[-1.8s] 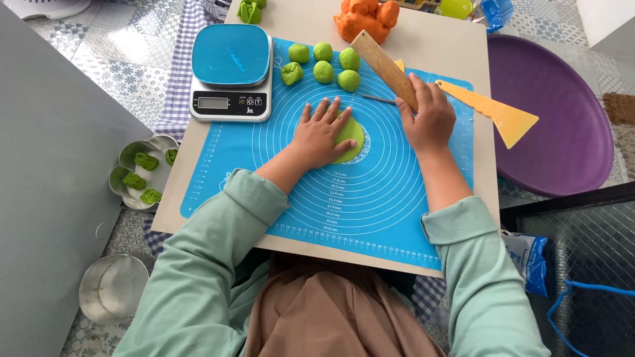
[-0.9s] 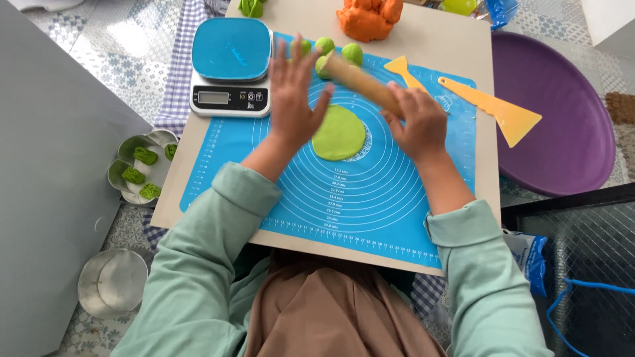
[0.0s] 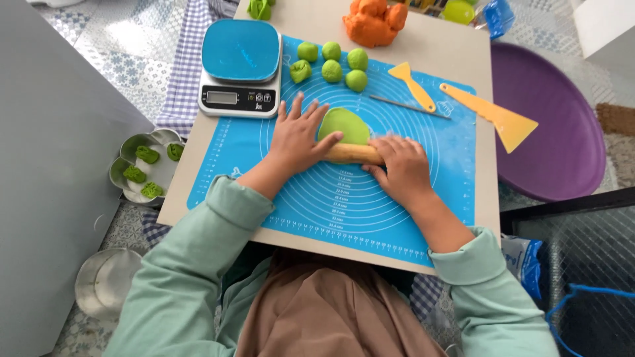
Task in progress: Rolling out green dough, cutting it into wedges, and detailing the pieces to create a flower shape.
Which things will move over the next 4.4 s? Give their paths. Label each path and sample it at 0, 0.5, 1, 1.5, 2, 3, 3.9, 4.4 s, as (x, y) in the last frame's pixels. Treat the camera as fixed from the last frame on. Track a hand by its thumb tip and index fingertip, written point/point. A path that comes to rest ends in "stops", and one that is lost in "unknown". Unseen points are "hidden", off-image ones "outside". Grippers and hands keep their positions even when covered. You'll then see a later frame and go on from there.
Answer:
wooden rolling pin: (357, 154) (480, 88) (468, 91) (468, 92) (464, 92) stops
flat green dough disc: (343, 135) (342, 137) (343, 137) (378, 135) (347, 132) (359, 138) stops
left hand: (344, 139)/(328, 107) (334, 128)/(332, 103) (351, 120)/(351, 102) (374, 110)/(373, 107) (328, 125)/(318, 116) (346, 123)/(341, 119) (341, 141)/(336, 123) (336, 134)/(341, 125)
right hand: (364, 168)/(370, 140) (472, 116)/(457, 108) (468, 109)/(446, 107) (471, 110)/(448, 107) (465, 108)/(445, 105) stops

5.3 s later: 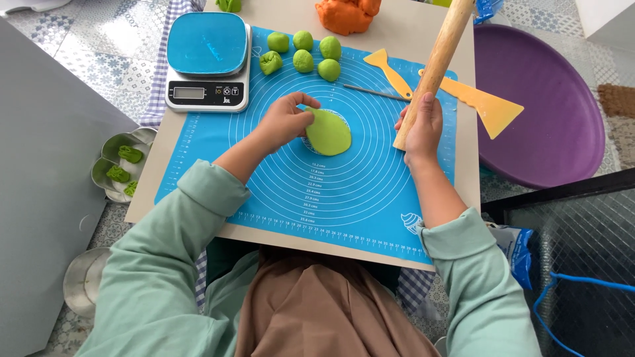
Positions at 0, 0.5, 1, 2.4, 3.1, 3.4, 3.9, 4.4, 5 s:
wooden rolling pin: (432, 74) (430, 76) (429, 76) (430, 76) (430, 73) (428, 73) (427, 77) (412, 77) (334, 137)
flat green dough disc: (326, 132) (321, 134) (324, 133) (330, 127) (329, 132) (329, 124) (312, 108) (328, 134) (327, 133)
left hand: (307, 119)/(318, 106) (302, 121)/(300, 111) (324, 106)/(322, 103) (313, 126)/(308, 102) (338, 153)/(339, 139) (328, 133)/(329, 133) (298, 88)/(307, 93) (338, 165)/(337, 130) (311, 125)/(301, 94)
right hand: (434, 92)/(415, 92) (432, 92)/(412, 94) (432, 92)/(413, 94) (433, 91)/(414, 94) (431, 92)/(412, 95) (431, 91)/(412, 95) (431, 91)/(413, 93) (412, 95)/(405, 97) (336, 162)/(352, 119)

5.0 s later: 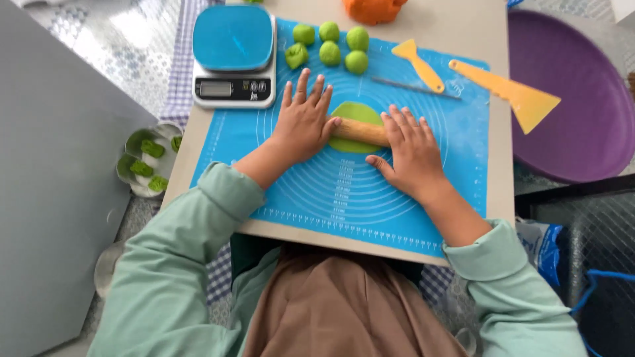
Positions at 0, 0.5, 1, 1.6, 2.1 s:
wooden rolling pin: (364, 132) (363, 154) (360, 114) (365, 117) (365, 121)
left hand: (340, 120)/(329, 87) (335, 184)/(325, 132) (350, 93)/(329, 49) (354, 107)/(340, 68) (345, 106)/(341, 87)
right hand: (366, 159)/(384, 114) (365, 204)/(381, 158) (374, 96)/(389, 64) (372, 117)/(391, 79) (372, 137)/(381, 111)

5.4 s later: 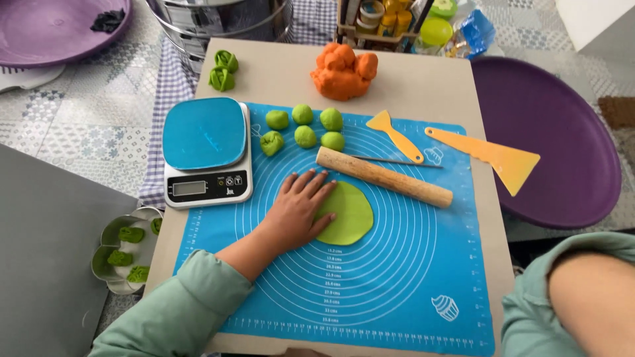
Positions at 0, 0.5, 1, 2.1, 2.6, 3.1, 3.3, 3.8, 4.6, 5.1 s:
wooden rolling pin: (384, 178) (386, 176) (387, 176) (357, 219) (344, 189) (353, 177) (400, 130) (426, 132) (432, 134) (432, 134)
left hand: (334, 215)/(335, 182) (338, 226)/(336, 184) (343, 230)/(329, 173) (344, 241)/(328, 176) (328, 167)/(319, 122) (353, 224)/(364, 211) (356, 238)/(368, 197) (355, 241)/(365, 195) (347, 209)/(354, 176) (344, 189)/(344, 182)

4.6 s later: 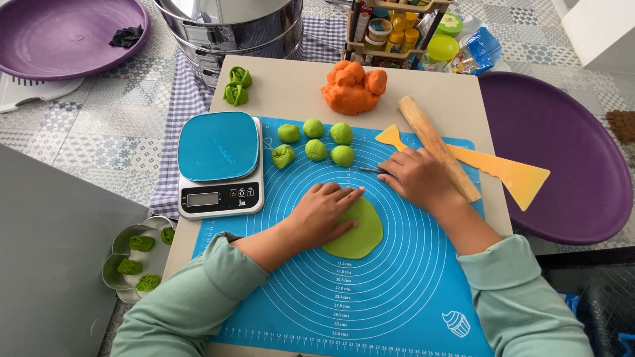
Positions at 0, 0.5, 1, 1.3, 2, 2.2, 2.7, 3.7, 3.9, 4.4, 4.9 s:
left hand: (355, 222)/(362, 189) (352, 202)/(352, 194) (337, 179)/(349, 171) (350, 202)/(350, 191) (351, 199)/(351, 199) (352, 200)/(352, 200) (352, 205)/(353, 197) (328, 212)/(324, 200) (331, 216)/(330, 203) (337, 209)/(337, 207) (341, 209)/(347, 199)
right hand: (379, 175)/(382, 167) (377, 175)/(379, 167) (375, 176)/(376, 172) (375, 180)/(376, 175) (349, 257)/(353, 252) (345, 258)/(349, 250) (341, 257)/(346, 243) (365, 268)/(355, 248) (360, 276)/(353, 255) (354, 268)/(350, 262) (352, 258)/(353, 252)

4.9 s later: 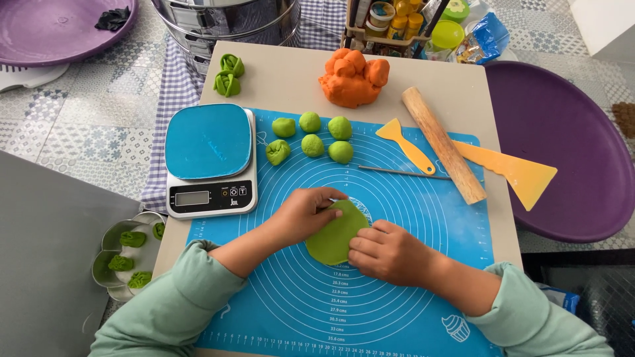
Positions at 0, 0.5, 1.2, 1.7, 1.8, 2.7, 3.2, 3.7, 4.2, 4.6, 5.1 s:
left hand: (338, 210)/(344, 199) (333, 198)/(343, 188) (331, 197)/(339, 188) (332, 199)/(334, 189) (332, 200)/(333, 194) (299, 158)/(316, 162) (330, 201)/(331, 193) (333, 200)/(332, 196) (332, 198)/(337, 189) (331, 199)/(338, 180) (335, 211)/(338, 198)
right hand: (348, 261)/(349, 255) (344, 259)/(344, 244) (344, 255)/(345, 249) (345, 259)/(347, 248) (345, 259)/(347, 248) (391, 186)/(382, 180) (346, 267)/(339, 243) (330, 267)/(326, 254) (347, 255)/(346, 250) (399, 172)/(403, 161) (402, 170)/(409, 157)

